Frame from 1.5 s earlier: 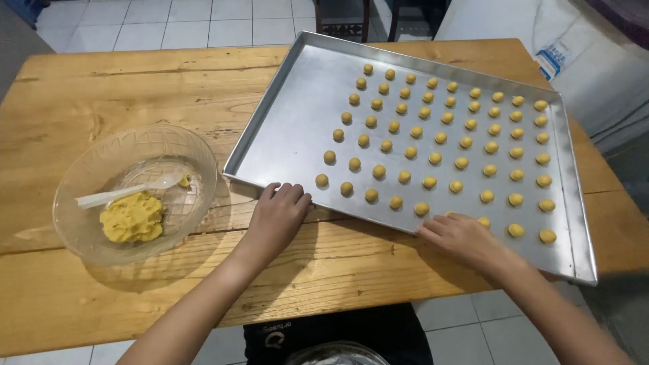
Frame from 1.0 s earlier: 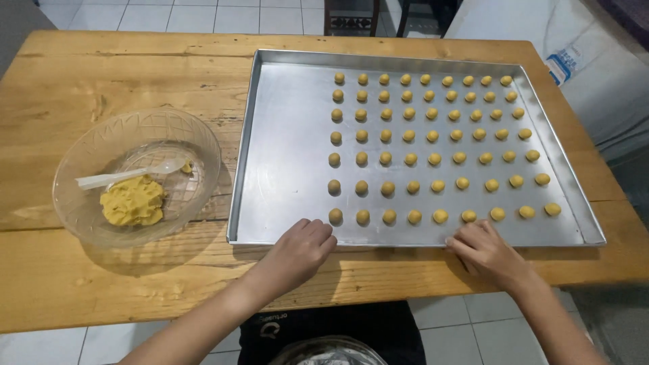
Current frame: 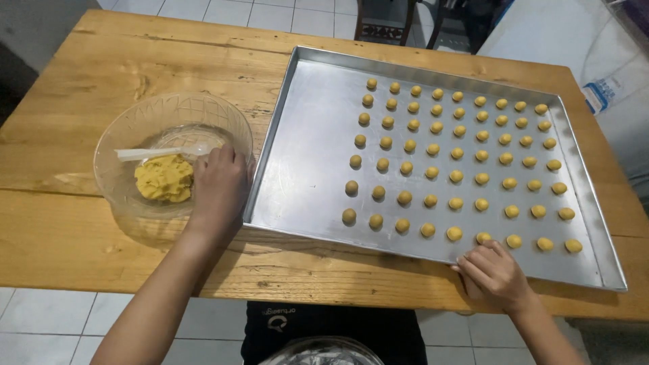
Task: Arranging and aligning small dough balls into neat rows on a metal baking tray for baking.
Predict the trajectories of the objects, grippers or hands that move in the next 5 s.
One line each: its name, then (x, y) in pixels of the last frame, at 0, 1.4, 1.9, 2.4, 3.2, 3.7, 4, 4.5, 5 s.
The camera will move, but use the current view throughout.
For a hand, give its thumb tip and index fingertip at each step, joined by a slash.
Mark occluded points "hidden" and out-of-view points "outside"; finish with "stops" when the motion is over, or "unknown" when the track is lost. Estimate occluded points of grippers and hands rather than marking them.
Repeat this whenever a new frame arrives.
metal baking tray: (426, 160) (368, 160) (368, 161) (371, 167) (387, 157) stops
clear bowl with dough and spoon: (173, 155) (107, 135) (110, 131) (109, 134) (134, 144) stops
left hand: (250, 163)/(240, 165) (191, 151)/(179, 138) (195, 155)/(186, 132) (188, 158)/(183, 122) (498, 64)/(473, 84) (481, 84)/(470, 96) (476, 85)/(472, 101) (481, 84)/(464, 93) (480, 93)/(457, 97)
right hand: (454, 263)/(461, 266) (401, 272)/(406, 270) (400, 277)/(407, 276) (396, 276)/(409, 278) (512, 80)/(479, 93) (496, 80)/(466, 92) (498, 82)/(468, 88) (497, 88)/(476, 88) (562, 100)/(527, 96)

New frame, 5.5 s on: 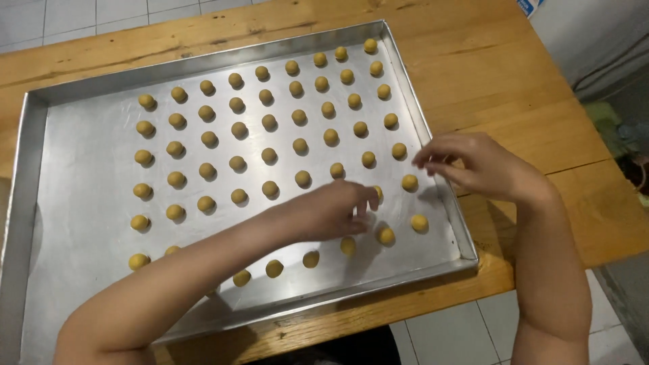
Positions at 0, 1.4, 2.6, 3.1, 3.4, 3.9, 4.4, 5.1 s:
yellow dough ball: (410, 182) (410, 182) (410, 198) stops
yellow dough ball: (400, 151) (400, 151) (400, 151) (400, 151) (400, 155) (402, 163) stops
yellow dough ball: (377, 193) hidden (379, 208) stops
yellow dough ball: (368, 159) (368, 159) (368, 159) (368, 159) (367, 162) (372, 167) stops
left hand: (364, 228)/(376, 211) (364, 211)/(385, 195) (361, 204)/(365, 215) (358, 184)/(367, 189) (352, 166)/(365, 151) (363, 169)/(369, 168) (365, 170)/(372, 167) (350, 139)/(363, 124)
right hand: (426, 170)/(414, 167) (420, 186)/(410, 177) (411, 203)/(403, 200) (424, 176)/(404, 164) (408, 156)/(397, 149) (411, 167)/(400, 159) (413, 166)/(402, 161) (407, 128)/(392, 120)

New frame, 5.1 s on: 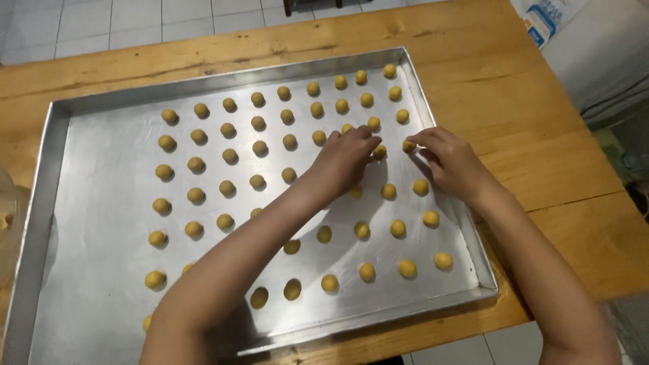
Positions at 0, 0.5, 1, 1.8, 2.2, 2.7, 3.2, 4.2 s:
yellow dough ball: (403, 117) (403, 117) (403, 117) (403, 117) (402, 127) stops
yellow dough ball: (379, 152) (380, 159) stops
left hand: (364, 159)/(378, 144) (367, 158)/(378, 155) (372, 168)/(382, 162) (367, 131)/(377, 120) (366, 132)/(371, 132) (367, 134)/(377, 127) (369, 166)/(378, 164) (367, 134)/(374, 130)
right hand: (421, 151)/(407, 142) (412, 152)/(403, 146) (413, 160)/(402, 152) (410, 119)/(400, 110) (412, 130)/(397, 126) (416, 127)/(408, 122) (414, 157)/(406, 157) (408, 128)/(396, 117)

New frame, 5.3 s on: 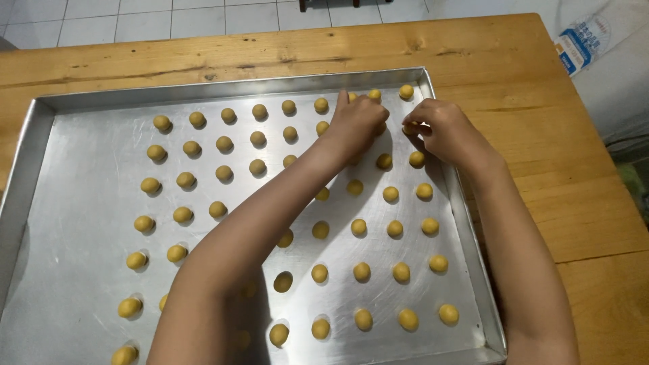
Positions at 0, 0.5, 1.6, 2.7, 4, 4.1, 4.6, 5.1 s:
metal baking tray: (245, 213) (245, 213) (245, 213) (245, 213) (245, 213) (243, 212) (251, 205) (220, 201)
yellow dough ball: (410, 128) (411, 127) (346, 80) stops
yellow dough ball: (407, 92) (407, 92) (406, 102) (335, 62) stops
yellow dough ball: (378, 129) (380, 129) (322, 90) stops
yellow dough ball: (374, 95) (374, 95) (378, 103) (311, 68) stops
left hand: (374, 125)/(377, 126) (374, 128)/(383, 123) (366, 101)/(375, 104) (320, 312)/(328, 290) (306, 358)/(280, 347) outside/(267, 363) (287, 364)/outside (325, 175)/(358, 182)
right hand: (413, 128)/(406, 125) (416, 127)/(406, 118) (409, 109)/(401, 99) (389, 293)/(376, 296) (489, 285)/(495, 255) (490, 287)/(493, 271) (502, 282)/(490, 263) (452, 178)/(447, 167)

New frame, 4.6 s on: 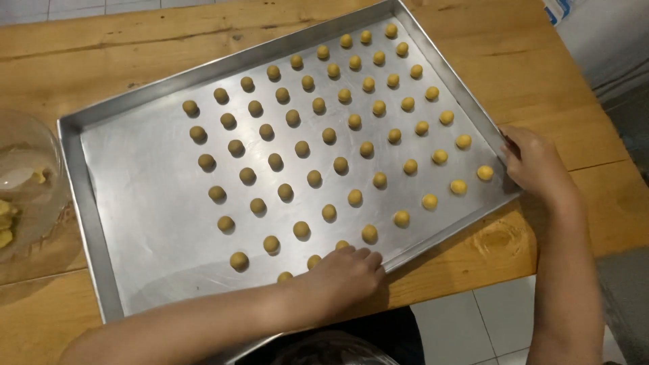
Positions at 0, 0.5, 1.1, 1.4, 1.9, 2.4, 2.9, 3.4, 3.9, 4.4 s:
metal baking tray: (284, 167) (254, 173) (257, 169) stops
yellow dough ball: (378, 107) (378, 107) (378, 107) (378, 107) (378, 107) (378, 107) (378, 107) (378, 107) (324, 92) (327, 97)
left hand: (370, 275)/(368, 277) (355, 101)/(374, 109) (361, 105)/(381, 119) (361, 106)/(381, 121) (333, 74)/(360, 89) (333, 80)/(356, 99) (334, 82)/(357, 101) (302, 48)/(327, 67) (309, 60)/(334, 81) (315, 65)/(336, 76)
right hand: (507, 150)/(493, 141) (443, 84)/(435, 80) (437, 88)/(431, 77) (436, 89)/(432, 78) (439, 90)/(434, 78) (439, 93)/(435, 80) (439, 95)/(435, 81) (462, 77)/(459, 65) (447, 87)/(445, 75) (447, 89)/(443, 74)

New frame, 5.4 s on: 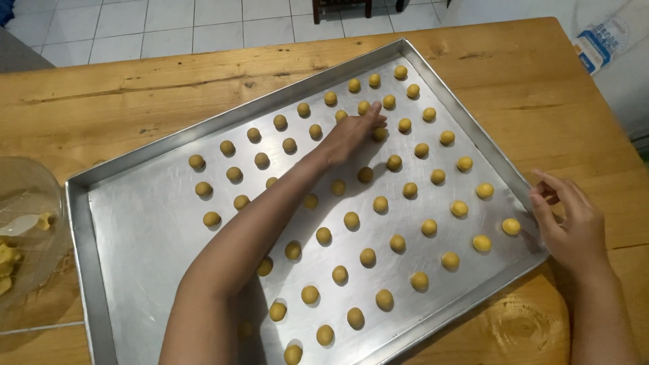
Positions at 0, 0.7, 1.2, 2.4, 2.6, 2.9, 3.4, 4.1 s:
left hand: (376, 103)/(387, 121) (365, 70)/(374, 91) (363, 74)/(374, 99) (358, 54)/(364, 79) (358, 56)/(365, 82) (363, 61)/(366, 71) (342, 121)/(343, 128) (369, 113)/(374, 105)
right hand: (534, 195)/(534, 174) (535, 199)/(534, 176) (532, 201)/(531, 177) (527, 207)/(526, 180) stops

